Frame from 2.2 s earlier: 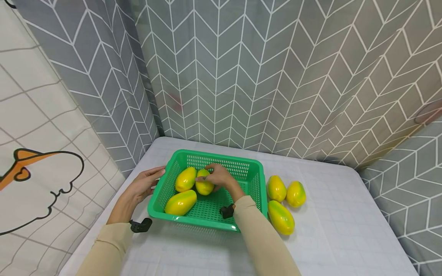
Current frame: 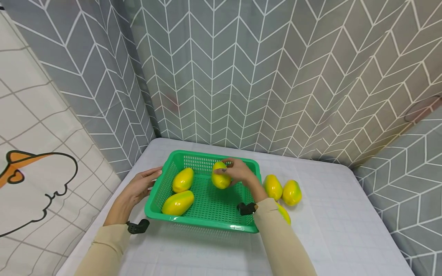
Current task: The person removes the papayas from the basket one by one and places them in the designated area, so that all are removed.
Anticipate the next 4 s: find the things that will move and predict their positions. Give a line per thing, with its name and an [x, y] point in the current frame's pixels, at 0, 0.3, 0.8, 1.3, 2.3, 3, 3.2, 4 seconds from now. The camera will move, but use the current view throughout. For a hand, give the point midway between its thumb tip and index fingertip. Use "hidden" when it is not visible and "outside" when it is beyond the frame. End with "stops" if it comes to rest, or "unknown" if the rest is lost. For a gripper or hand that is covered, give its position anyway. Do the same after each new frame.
yellow-green papaya: [221, 176] [223, 173] [228, 168] [236, 165] [250, 161] [266, 163] [268, 165] [282, 173]
right hand: [217, 166] [219, 164] [224, 160] [232, 156] [248, 152] [265, 154] [268, 156] [282, 163]

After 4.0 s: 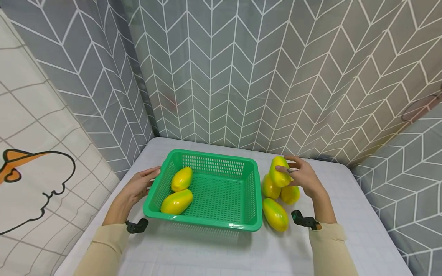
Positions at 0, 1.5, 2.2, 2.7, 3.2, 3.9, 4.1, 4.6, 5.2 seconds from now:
yellow-green papaya: [280, 172] [301, 190] [302, 204] [302, 211] [301, 219] stops
right hand: [280, 162] [302, 182] [303, 195] [303, 201] [301, 208] [298, 212] [297, 211] [298, 211] [303, 210]

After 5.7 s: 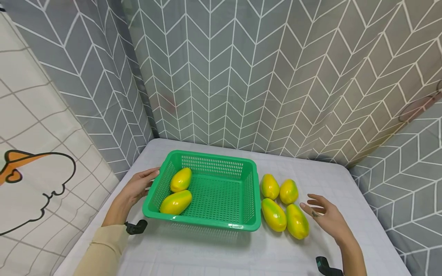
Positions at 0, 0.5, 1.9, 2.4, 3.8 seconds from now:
right hand: [305, 200] [291, 184] [243, 156] [228, 154] [207, 157]

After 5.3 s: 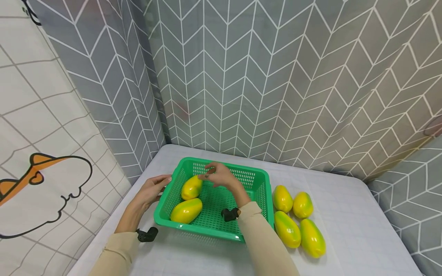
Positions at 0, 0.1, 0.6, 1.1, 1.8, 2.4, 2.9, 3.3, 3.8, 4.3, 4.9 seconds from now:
yellow-green papaya: [191, 188] [191, 188] [191, 188] [193, 187] [193, 188] [192, 188] [197, 189] [202, 188] [210, 186] [218, 185] [228, 182]
right hand: [199, 173] [198, 174] [193, 178] [190, 181] [188, 182] [187, 183] [191, 182] [196, 182] [205, 180] [213, 178] [223, 176]

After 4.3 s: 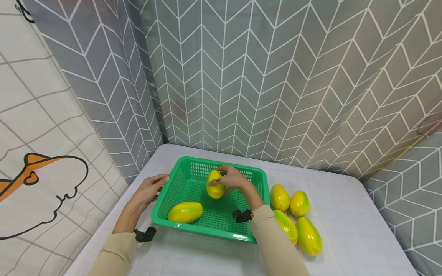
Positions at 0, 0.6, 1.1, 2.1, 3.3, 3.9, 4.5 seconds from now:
yellow-green papaya: [215, 184] [225, 181] [232, 179] [250, 176] [274, 177] [291, 182] [305, 188]
right hand: [211, 177] [221, 175] [228, 172] [247, 167] [272, 169] [291, 175] [306, 181]

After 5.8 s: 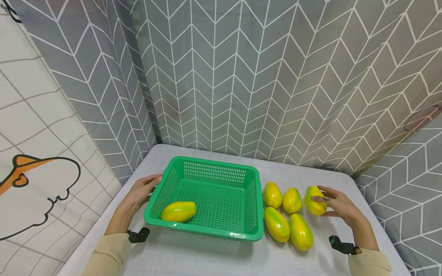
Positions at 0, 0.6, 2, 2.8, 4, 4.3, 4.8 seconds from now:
right hand: [317, 194] [315, 199] [320, 194] [301, 175] [261, 164] [253, 162] [235, 164]

